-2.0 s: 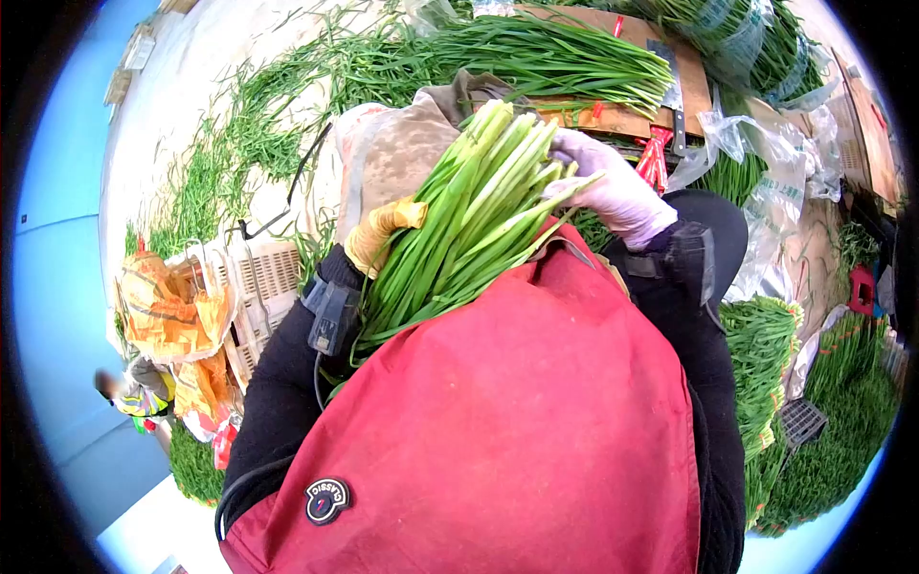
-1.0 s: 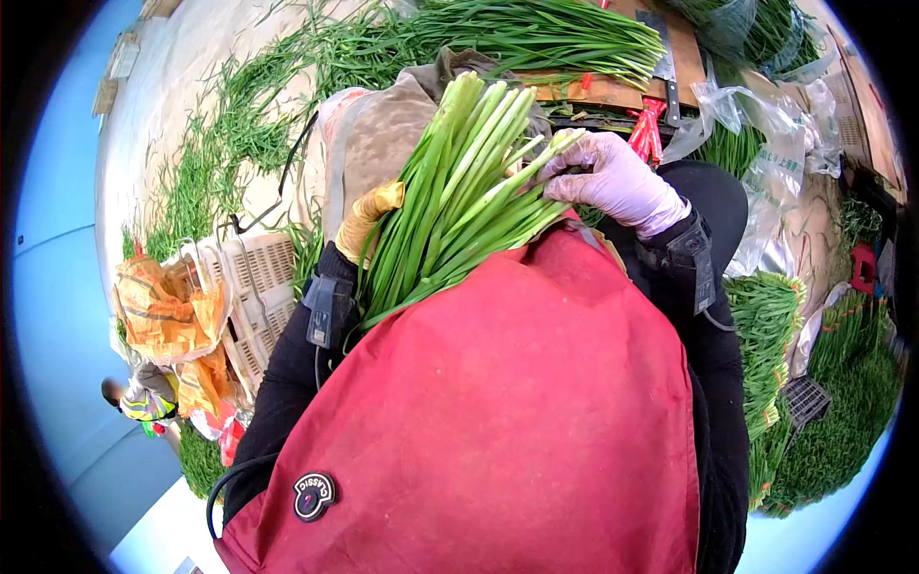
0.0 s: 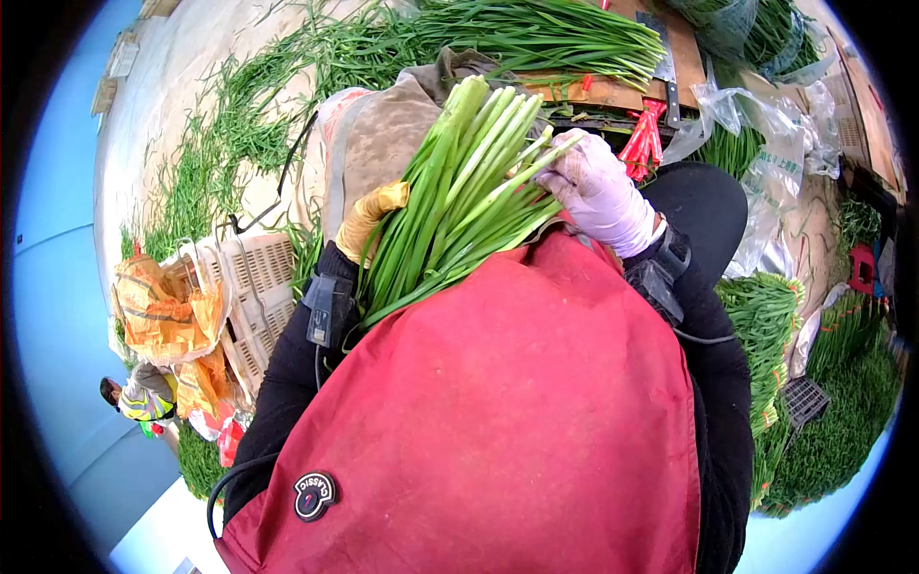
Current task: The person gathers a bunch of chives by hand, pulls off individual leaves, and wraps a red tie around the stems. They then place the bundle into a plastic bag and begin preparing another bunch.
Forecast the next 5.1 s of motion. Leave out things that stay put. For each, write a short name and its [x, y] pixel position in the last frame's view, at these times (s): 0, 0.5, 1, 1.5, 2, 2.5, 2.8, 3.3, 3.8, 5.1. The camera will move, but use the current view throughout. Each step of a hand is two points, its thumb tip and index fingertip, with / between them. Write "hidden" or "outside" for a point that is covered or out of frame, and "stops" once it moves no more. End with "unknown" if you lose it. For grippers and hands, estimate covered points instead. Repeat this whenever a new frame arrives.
bunch of chives: [452, 201] [450, 199] [452, 200] [454, 202] [453, 201] [454, 203] [453, 201] [443, 202] [439, 162] [462, 211]
left hand: [402, 195]/[433, 184] [391, 198]/[424, 183] [399, 205]/[430, 183] [399, 205]/[432, 187] [399, 210]/[432, 185] [401, 207]/[434, 190] [399, 206]/[433, 189] [410, 216]/[458, 179] [466, 196]/[449, 117] [437, 207]/[477, 174]
right hand: [542, 180]/[540, 169] [737, 131]/[730, 122] [537, 197]/[527, 176] [614, 132]/[611, 137] [583, 128]/[571, 128] [539, 186]/[519, 137] [619, 147]/[607, 140] [632, 116]/[572, 100] [472, 98]/[457, 68] [501, 134]/[475, 114]

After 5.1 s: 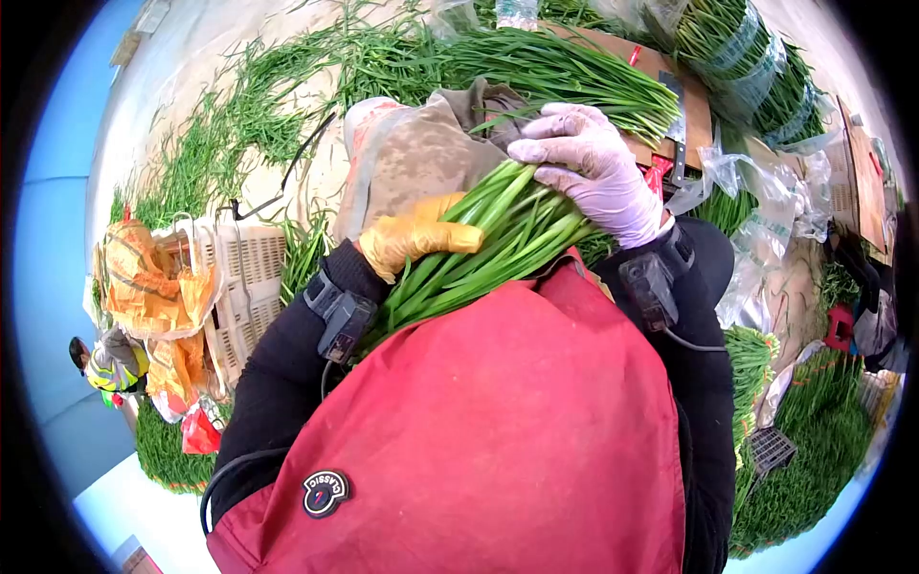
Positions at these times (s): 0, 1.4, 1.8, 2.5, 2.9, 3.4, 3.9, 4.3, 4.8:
bunch of chives: [495, 241] [489, 257] [498, 251] [504, 246] [499, 248] [469, 222] [450, 206] [452, 200] [444, 201]
single chive leaf: hidden hidden [480, 195] [501, 196] [557, 183] [709, 238] hidden hidden hidden
left hand: [479, 235]/[509, 209] [496, 277]/[512, 232] [495, 268]/[514, 223] [492, 281]/[515, 232] [483, 283]/[512, 230] [438, 220]/[466, 208] [398, 198]/[434, 190] [405, 202]/[441, 184] [391, 199]/[421, 185]
right hand: [539, 177]/[523, 155] [505, 216]/[495, 199] [520, 166]/[510, 151] [561, 158]/[546, 146] [664, 133]/[657, 115] [766, 256]/[763, 244] [572, 233]/[546, 206] [586, 168]/[525, 125] [537, 160]/[511, 164]

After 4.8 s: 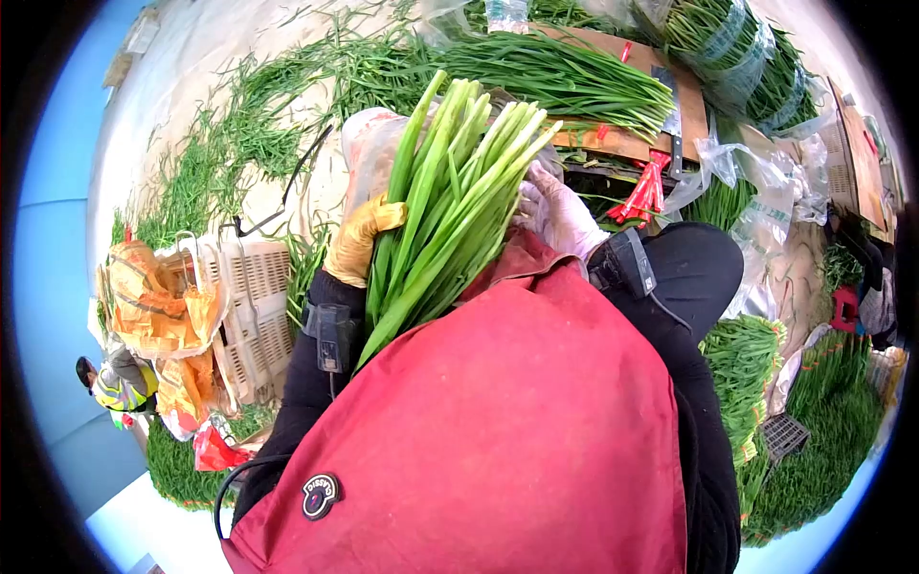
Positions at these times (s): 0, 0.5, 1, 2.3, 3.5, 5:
bunch of chives: [448, 208] [455, 207] [473, 222] [478, 248] [495, 225] [505, 232]
left hand: [396, 209]/[424, 193] [434, 212]/[451, 192] [476, 225]/[477, 180] [487, 220]/[505, 193] [476, 224]/[500, 206] [484, 232]/[504, 207]
right hand: [537, 162]/[511, 167] [525, 147]/[507, 128] [527, 179]/[515, 131] [503, 203]/[507, 127] [608, 188]/[614, 184] [579, 210]/[565, 186]

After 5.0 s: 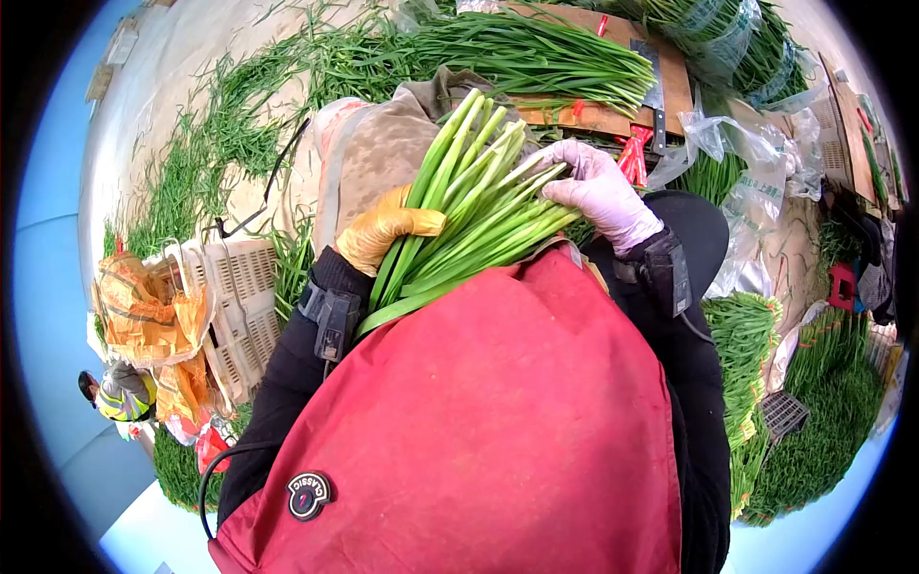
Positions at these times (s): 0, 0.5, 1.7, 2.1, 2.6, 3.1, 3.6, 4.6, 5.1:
bunch of chives: [467, 218] [463, 221] [468, 217] [466, 209] [459, 203] [458, 206] [483, 232] [586, 238] [585, 270]
left hand: [440, 221]/[466, 192] [440, 224]/[464, 192] [456, 232]/[477, 190] [437, 222]/[463, 187] [441, 217]/[471, 181] [464, 225]/[486, 206] [452, 237]/[485, 226] [615, 291]/[660, 129] [547, 327]/[626, 169]
right hand: [546, 191]/[530, 167] [534, 197]/[526, 179] [538, 168]/[537, 157] [734, 149]/[728, 139] [511, 175]/[487, 139] [490, 146]/[477, 96] [555, 138]/[545, 79] [704, 174]/[707, 78] [751, 189]/[760, 95]

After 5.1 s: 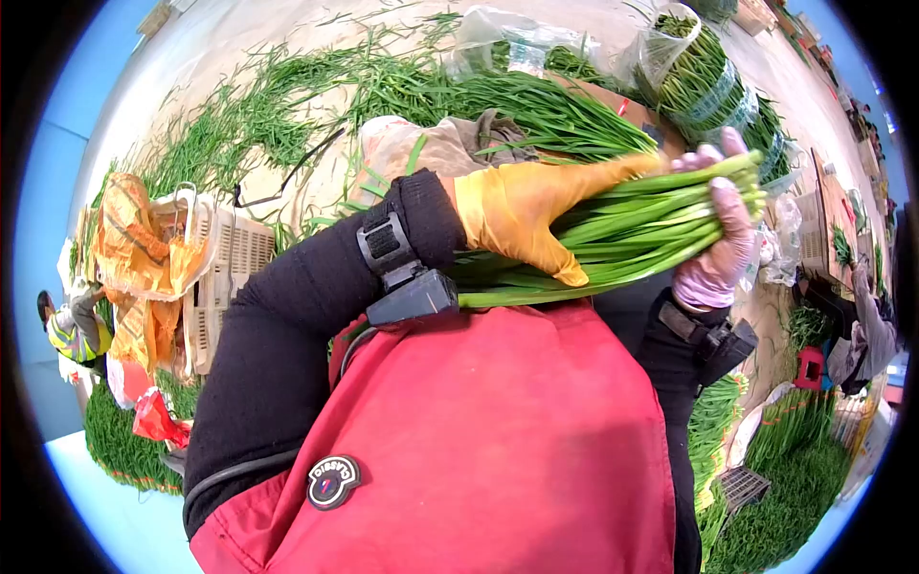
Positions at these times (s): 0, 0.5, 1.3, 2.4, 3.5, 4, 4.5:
bunch of chives: [610, 237] [693, 237] [642, 43] [429, 158] [465, 145] [447, 146] [453, 145]
left hand: [581, 276]/[643, 170] [381, 218]/[398, 217] [242, 60]/[251, 48] [335, 152]/[341, 135] [462, 193]/[454, 88] [442, 186]/[435, 103] [443, 185]/[437, 102]
right hand: [719, 184]/[728, 137] [872, 281]/[883, 237] unknown

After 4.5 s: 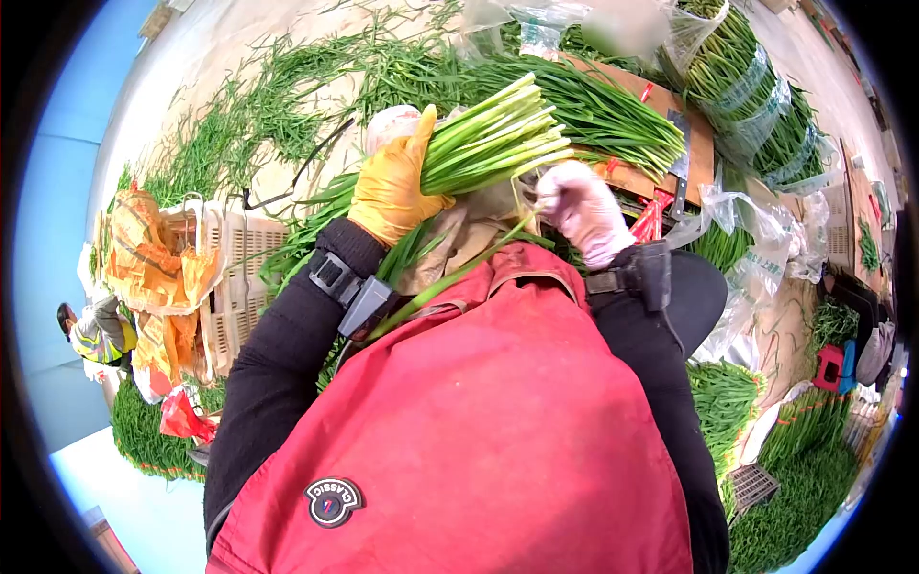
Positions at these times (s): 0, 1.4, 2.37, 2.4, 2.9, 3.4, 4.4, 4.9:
right hand: [558, 175]/[552, 180] [549, 196]/[540, 189] [554, 150]/[554, 138] [544, 152]/[547, 140] [607, 128]/[600, 138] [513, 202]/[513, 173] [576, 109]/[578, 104] [530, 141]/[540, 131]

